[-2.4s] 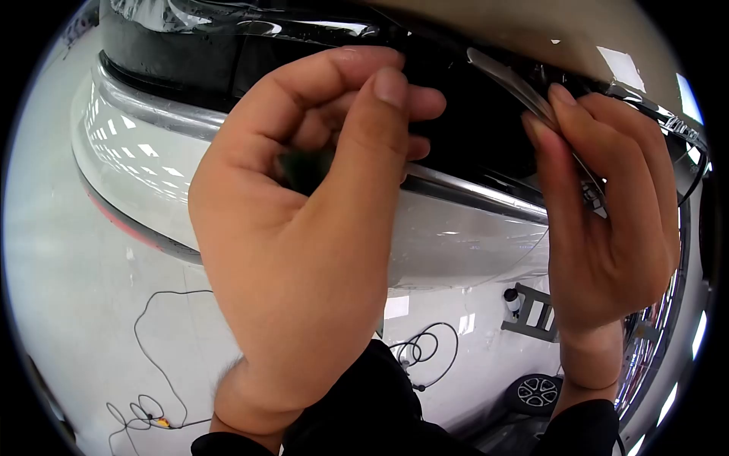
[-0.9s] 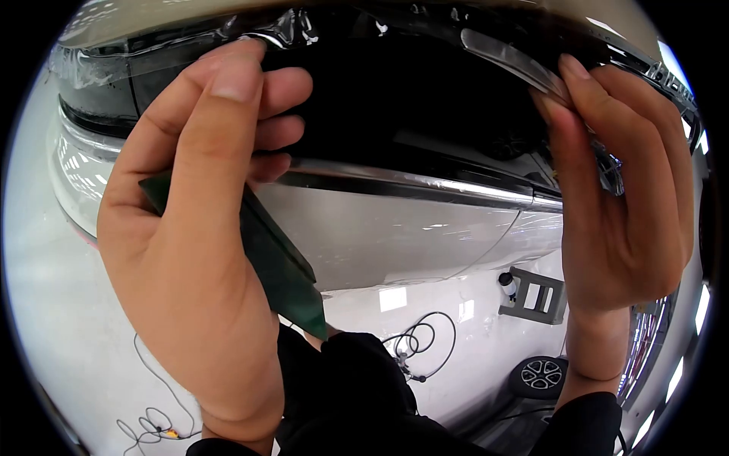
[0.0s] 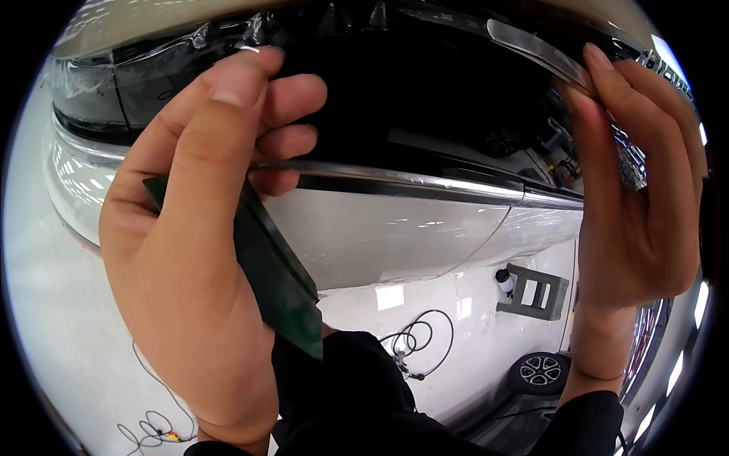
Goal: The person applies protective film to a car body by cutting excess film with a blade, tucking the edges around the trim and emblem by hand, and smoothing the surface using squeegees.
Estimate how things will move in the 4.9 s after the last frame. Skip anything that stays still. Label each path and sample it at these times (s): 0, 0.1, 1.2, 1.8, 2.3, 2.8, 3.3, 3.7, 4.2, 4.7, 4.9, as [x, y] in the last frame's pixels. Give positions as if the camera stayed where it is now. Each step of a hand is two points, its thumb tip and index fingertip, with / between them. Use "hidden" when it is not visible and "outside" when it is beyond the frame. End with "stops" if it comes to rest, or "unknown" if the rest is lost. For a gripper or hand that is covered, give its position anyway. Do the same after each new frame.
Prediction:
green plastic squeegee: [271, 264] [279, 264] [311, 256] [309, 260] [415, 282] [407, 310] [384, 325] [375, 328] [366, 337] [475, 337] [485, 346]
slim metal utility knife: [564, 68] [570, 67] [603, 91] [606, 121] [591, 128] [631, 138] [649, 146] [663, 159] [693, 291] [635, 352] [601, 341]
strip of clear film: [216, 36] [216, 35] [226, 35] [229, 31] [206, 27] [148, 64] [136, 72] [137, 82] [126, 87] [82, 83] hidden
left hand: [207, 73]/[240, 65] [216, 74]/[248, 65] [233, 72]/[265, 48] [224, 54]/[251, 55] outside/[397, 5] outside/[394, 27] [368, 5]/[403, 55] [351, 20]/[388, 52] [368, 15]/[401, 64] [480, 38]/[454, 66] [537, 48]/[483, 67]
right hand: [586, 110]/[586, 74] [594, 110]/[591, 77] [622, 152]/[622, 114] [618, 181]/[622, 137] [614, 193]/[626, 157] [637, 190]/[666, 154] [668, 188]/[683, 178] unknown

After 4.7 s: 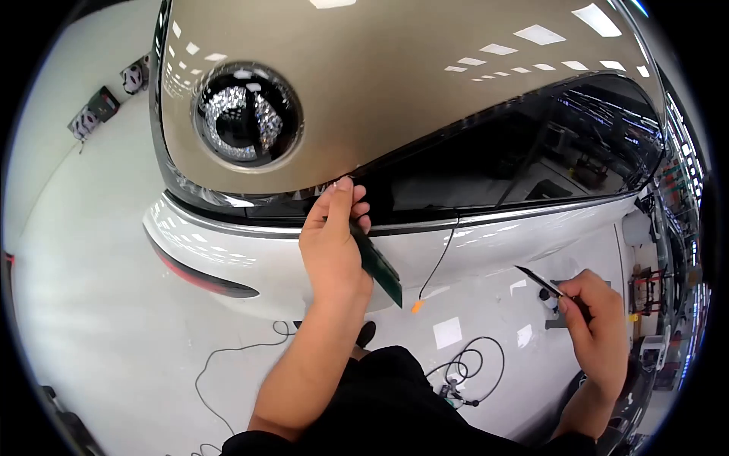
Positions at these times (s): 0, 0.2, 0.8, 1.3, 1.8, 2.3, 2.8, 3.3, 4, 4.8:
green plastic squeegee: [375, 262] [382, 267] [383, 269] [381, 266] [388, 268] [384, 270] [256, 316] [123, 222] hidden hidden
slim metal utility knife: [549, 287] [556, 299] [536, 323] [514, 323] [509, 334] [497, 337] [483, 340] [472, 356] [324, 369] [344, 348]
strip of clear film: [262, 201] [269, 200] [257, 205] [259, 205] [255, 205] [249, 205] [231, 210] [176, 137] [143, 52] [160, 98]
left hand: [342, 180]/[348, 182] [353, 176]/[352, 181] [356, 179]/[357, 183] [347, 186]/[348, 181] [358, 176]/[358, 178] [348, 187]/[347, 192] [217, 267]/[219, 268] [94, 188]/[97, 194] [139, 109]/[133, 79] [127, 110]/[124, 113]
right hand: [568, 301]/[569, 300] [564, 309]/[566, 307] [543, 330]/[546, 326] [524, 332]/[525, 329] [518, 341]/[519, 338] unknown

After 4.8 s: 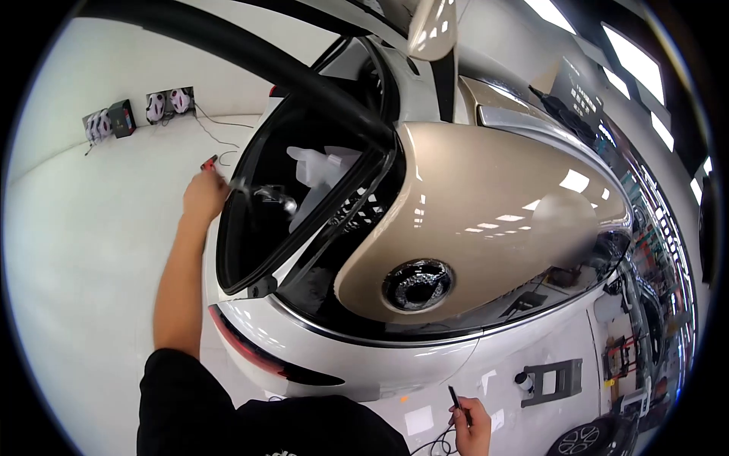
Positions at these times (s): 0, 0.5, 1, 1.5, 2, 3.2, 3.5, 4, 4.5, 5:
green plastic squeegee: hidden [243, 380] [324, 409] [385, 421] [486, 412] hidden hidden hidden hidden hidden
slim metal utility knife: [457, 402] [473, 449] outside outside [546, 357] [632, 309] hidden hidden hidden hidden
strip of clear film: [264, 194] [345, 313] [426, 407] hidden hidden hidden hidden hidden hidden hidden
left hand: [225, 189]/[218, 188] [262, 401]/[255, 394] [369, 396]/[379, 392] [418, 390]/[419, 396] [507, 366]/[508, 375] [396, 311]/[395, 273] [393, 300]/[391, 269] [404, 299]/[401, 267] [381, 280]/[385, 272] [385, 277]/[389, 272]
right hand: [461, 409]/[459, 401] [412, 393]/[417, 387] [444, 416]/[443, 415] outside [529, 352]/[525, 350] [629, 303]/[631, 297] unknown

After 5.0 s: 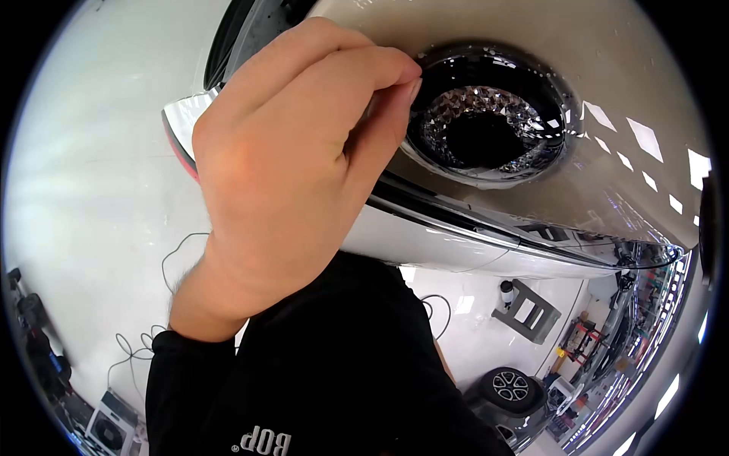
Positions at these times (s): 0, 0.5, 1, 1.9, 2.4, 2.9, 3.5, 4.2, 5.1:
green plastic squeegee: hidden hidden hidden hidden hidden hidden hidden [503, 215] [487, 172]
left hand: [386, 82]/[401, 71] [387, 80]/[398, 66] [384, 70]/[392, 59] [388, 81]/[400, 73] [393, 69]/[414, 67] [393, 91]/[393, 80] [385, 91]/[381, 85] [412, 80]/[409, 75] [406, 79]/[424, 61]
right hand: [414, 314]/[413, 312] [413, 307]/[412, 305] [413, 303]/[411, 300] [427, 283]/[425, 278] [484, 307]/[468, 289] [307, 201]/[329, 129] [273, 205]/[282, 147] [508, 262]/[492, 215] [485, 222]/[496, 163]

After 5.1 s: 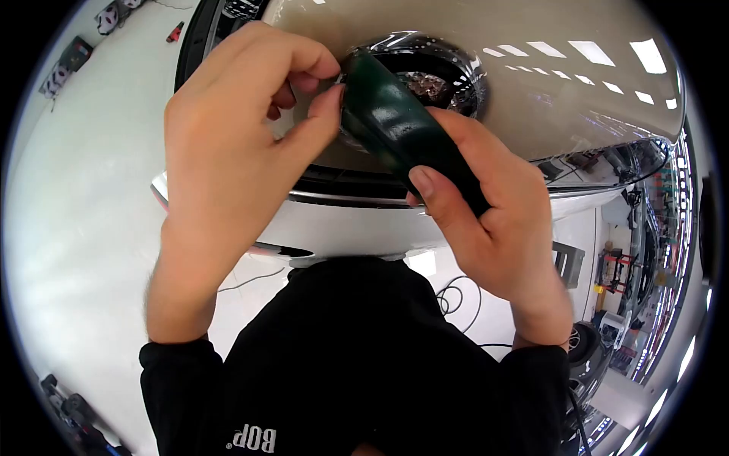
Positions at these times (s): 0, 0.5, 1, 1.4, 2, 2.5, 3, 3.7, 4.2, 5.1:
green plastic squeegee: [408, 129] [434, 127] [586, 225] [584, 94] outside outside outside outside hidden [589, 49]
left hand: [319, 88]/[322, 71] [337, 61]/[348, 33] [349, 57]/[373, 45] [347, 45]/[359, 36] outside outside outside [253, 3]/outside [292, 162]/[271, 135] [453, 222]/[462, 105]
right hand: [424, 169]/[412, 120] [456, 178]/[437, 125] [574, 256]/[570, 184] [581, 109]/[590, 72] unknown

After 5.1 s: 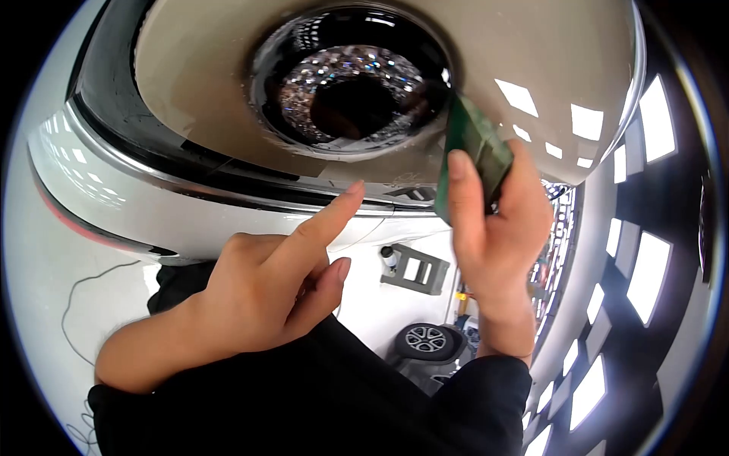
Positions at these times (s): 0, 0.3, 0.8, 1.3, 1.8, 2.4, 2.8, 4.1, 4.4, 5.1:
green plastic squeegee: [475, 154] [537, 94] [443, 158] [489, 182] [429, 226] [410, 258] [373, 265] [366, 283] [359, 287] [366, 280]
left hand: [325, 263]/[350, 183] [390, 262]/[397, 144] [381, 244]/[395, 143] [391, 236]/[441, 149] [444, 115]/[496, 107] [298, 161]/[352, 141] [285, 159]/[332, 157] [316, 162]/[351, 150] [319, 162]/[344, 157] [321, 169]/[349, 155]
right hand: [448, 164]/[474, 153] [522, 116]/[553, 84] [416, 164]/[441, 156] [491, 181]/[507, 158] [440, 222]/[434, 194] [402, 215]/[369, 213] [365, 222]/[335, 225] [353, 245]/[335, 231] [350, 249]/[329, 232] [356, 246]/[336, 232]

